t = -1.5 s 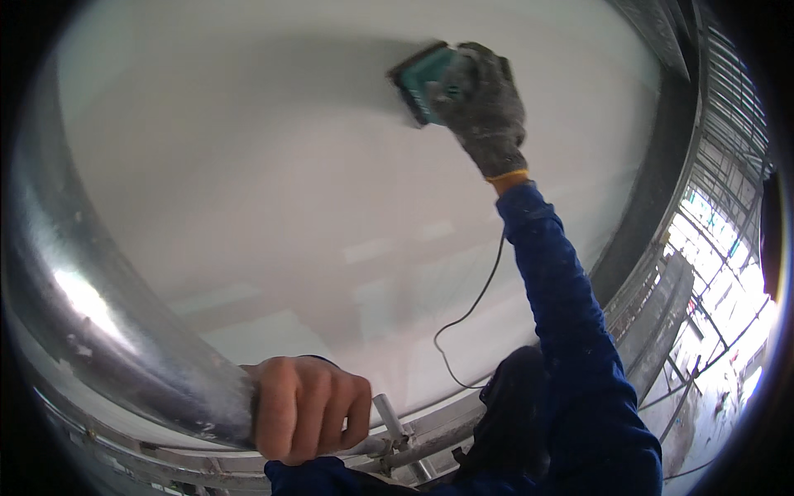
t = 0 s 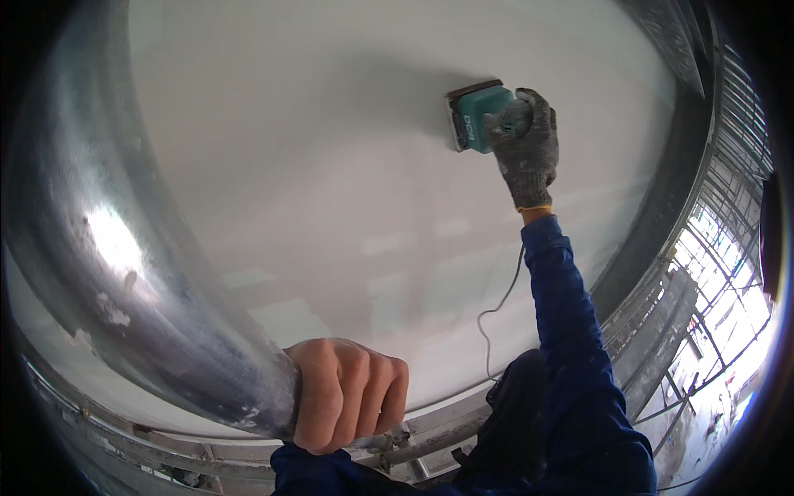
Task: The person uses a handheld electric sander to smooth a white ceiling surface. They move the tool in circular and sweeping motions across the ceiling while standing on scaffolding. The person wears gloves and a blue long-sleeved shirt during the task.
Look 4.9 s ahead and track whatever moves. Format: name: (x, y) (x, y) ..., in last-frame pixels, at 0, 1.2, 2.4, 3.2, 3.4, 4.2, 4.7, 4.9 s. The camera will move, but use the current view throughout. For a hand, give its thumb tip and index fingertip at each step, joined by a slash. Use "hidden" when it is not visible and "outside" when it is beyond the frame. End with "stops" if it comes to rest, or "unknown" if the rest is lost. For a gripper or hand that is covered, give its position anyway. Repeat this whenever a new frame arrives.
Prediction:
teal corded electric sander: (486, 118) (331, 145) (333, 211) (412, 162) (391, 182) (405, 179) (506, 172) (464, 169)
left hand: (288, 443)/(298, 451) (279, 433)/(284, 440) (267, 446)/(304, 458) (272, 446)/(294, 449) (274, 443)/(289, 447) (276, 440)/(295, 448) (275, 427)/(294, 447) (277, 427)/(291, 446)
right hand: (488, 122)/(519, 96) (327, 178)/(326, 140) (312, 249)/(305, 224) (407, 188)/(426, 156) (388, 212)/(397, 182) (402, 204)/(421, 170) (509, 174)/(540, 164) (459, 180)/(497, 159)

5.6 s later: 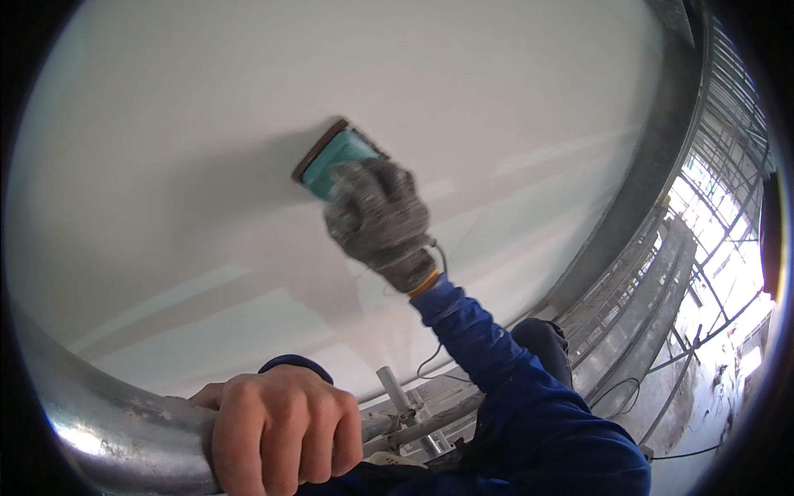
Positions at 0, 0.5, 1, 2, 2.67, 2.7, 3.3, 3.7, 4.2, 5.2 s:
teal corded electric sander: (344, 170) (429, 141) (385, 146) (447, 154) (299, 200) (312, 193) (396, 204) (294, 239) (357, 205) (355, 228)
left hand: (229, 491)/outside (209, 491)/(244, 492) (212, 493)/(244, 493) (437, 235)/(432, 223) (350, 242)/(353, 229) (357, 240)/(360, 228) (420, 256)/(395, 234) (330, 296)/(309, 279) (380, 264)/(361, 251) (376, 279)/(359, 270)
right hand: (349, 202)/(351, 171) (436, 165)/(462, 128) (386, 182)/(395, 145) (452, 167)/(487, 141) (281, 258)/(283, 214) (295, 250)/(299, 205) (417, 224)/(431, 199) (286, 287)/(286, 258) (370, 234)/(376, 212) (370, 249)/(374, 237)

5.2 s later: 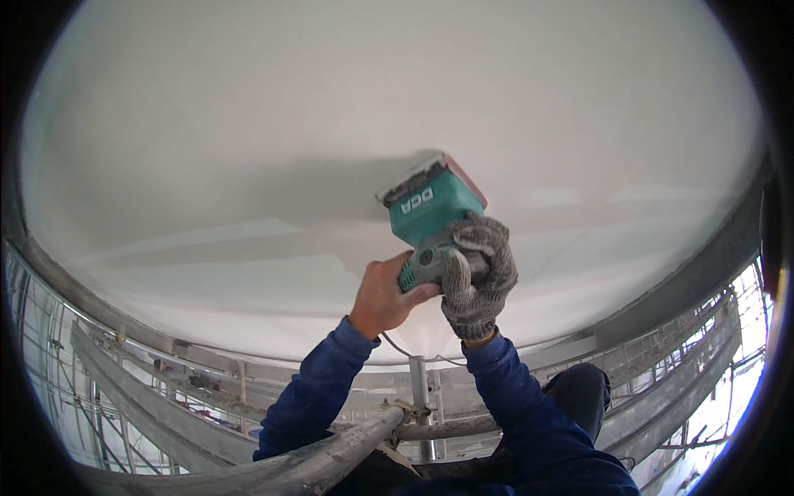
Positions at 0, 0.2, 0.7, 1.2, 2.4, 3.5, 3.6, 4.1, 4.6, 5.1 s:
teal corded electric sander: (435, 217) (406, 198) (415, 217) (423, 224) (565, 217) (618, 221) (612, 221) (612, 221) (623, 206) (552, 217)
left hand: (442, 286)/(425, 264) (413, 277)/(407, 257) (420, 287)/(413, 268) (427, 291)/(418, 266) (396, 296)/(389, 249) (630, 280)/(603, 241) (626, 281)/(599, 247) (600, 280)/(605, 234) (617, 251)/(592, 240) (543, 271)/(509, 263)
right hand: (447, 254)/(456, 240) (396, 248)/(413, 226) (407, 270)/(426, 244) (416, 264)/(428, 244) (597, 259)/(607, 234) (645, 250)/(634, 238) (642, 251)/(632, 239) (632, 248)/(637, 234) (615, 258)/(621, 242) (560, 273)/(561, 256)

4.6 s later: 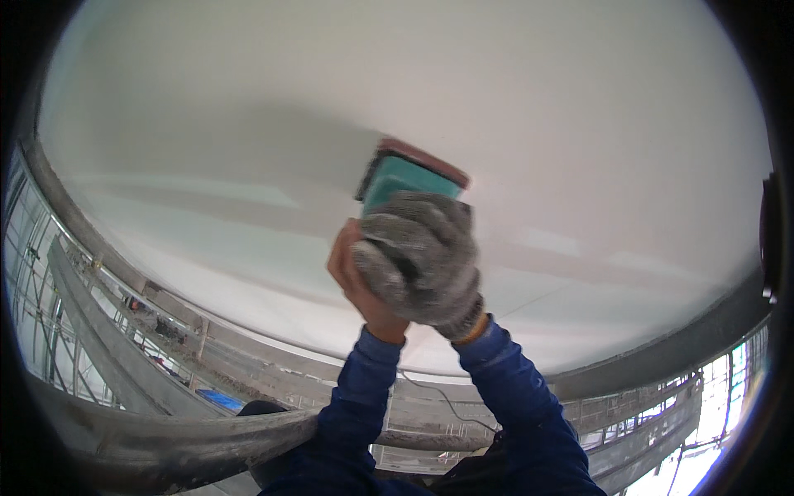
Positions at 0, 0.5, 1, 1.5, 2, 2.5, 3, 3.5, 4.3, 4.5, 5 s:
teal corded electric sander: (412, 193) (333, 200) (355, 219) (330, 230) (354, 241) (294, 215) (457, 250) (446, 245) (437, 252) (413, 251) (422, 253)
left hand: (409, 263)/(338, 229) (342, 267)/(301, 245) (354, 269)/(326, 247) (312, 272)/(301, 255) (362, 287)/(332, 268) (295, 259)/(272, 242) (452, 311)/(456, 280) (446, 313)/(453, 275) (437, 318)/(433, 280) (427, 308)/(404, 275) (431, 312)/(417, 277)
right hand: (357, 262)/(358, 238) (274, 254)/(274, 233) (323, 272)/(325, 247) (283, 271)/(282, 262) (319, 285)/(322, 269) (247, 254)/(250, 242) (454, 291)/(462, 281) (451, 286)/(461, 274) (430, 294)/(442, 282) (400, 290)/(413, 276) (413, 292)/(428, 277)

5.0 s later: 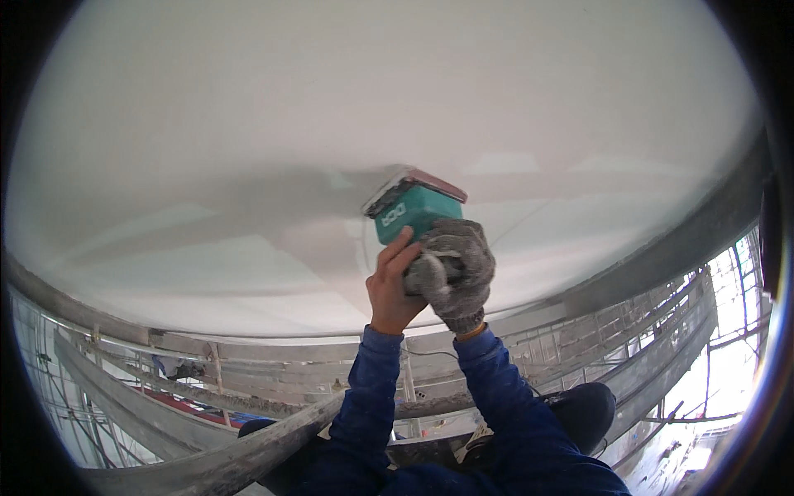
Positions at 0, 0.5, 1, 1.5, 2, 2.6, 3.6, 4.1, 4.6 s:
teal corded electric sander: (417, 217) (352, 210) (480, 206) (517, 218) (341, 218) (337, 229) (401, 248) (311, 259) (396, 256)
left hand: (442, 275)/(420, 244) (356, 260)/(321, 239) (486, 270)/(495, 230) (509, 268)/(538, 239) (350, 267)/(319, 246) (327, 279)/(311, 255) (407, 295)/(396, 251) (301, 288)/(297, 267) (408, 290)/(370, 262)
right hand: (421, 262)/(432, 242) (330, 271)/(338, 247) (509, 243)/(509, 233) (555, 246)/(544, 235) (320, 277)/(322, 256) (310, 288)/(311, 274) (425, 276)/(428, 263) (293, 300)/(298, 284) (404, 276)/(410, 271)

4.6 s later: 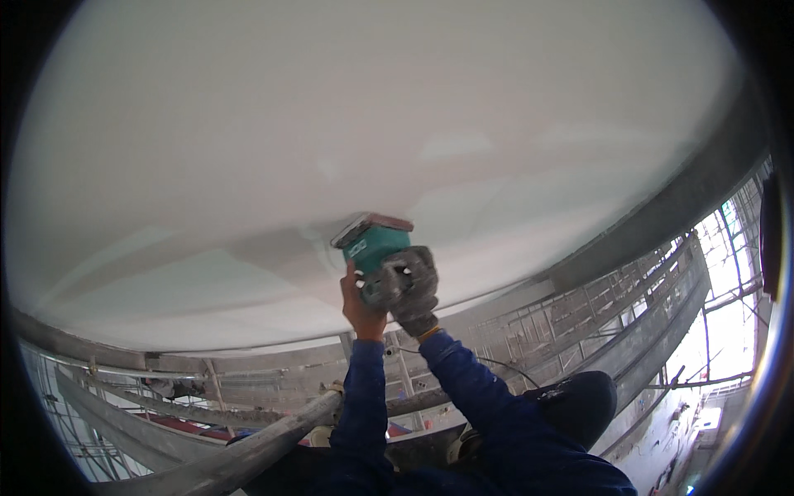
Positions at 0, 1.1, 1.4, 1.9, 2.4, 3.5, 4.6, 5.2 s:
teal corded electric sander: (376, 252) (296, 250) (278, 237) (348, 211) (270, 258) (334, 251) (280, 279) (300, 273)
left hand: (393, 285)/(351, 260) (306, 291)/(292, 286) (302, 288)/(287, 282) (364, 260)/(326, 251) (303, 273)/(250, 291) (355, 285)/(320, 281) (270, 305)/(281, 294) (293, 293)/(314, 288)
right hand: (386, 272)/(392, 266) (273, 301)/(290, 274) (253, 306)/(263, 267) (333, 269)/(360, 238) (269, 307)/(281, 271) (366, 281)/(368, 285) (306, 327)/(313, 299) (328, 321)/(336, 293)

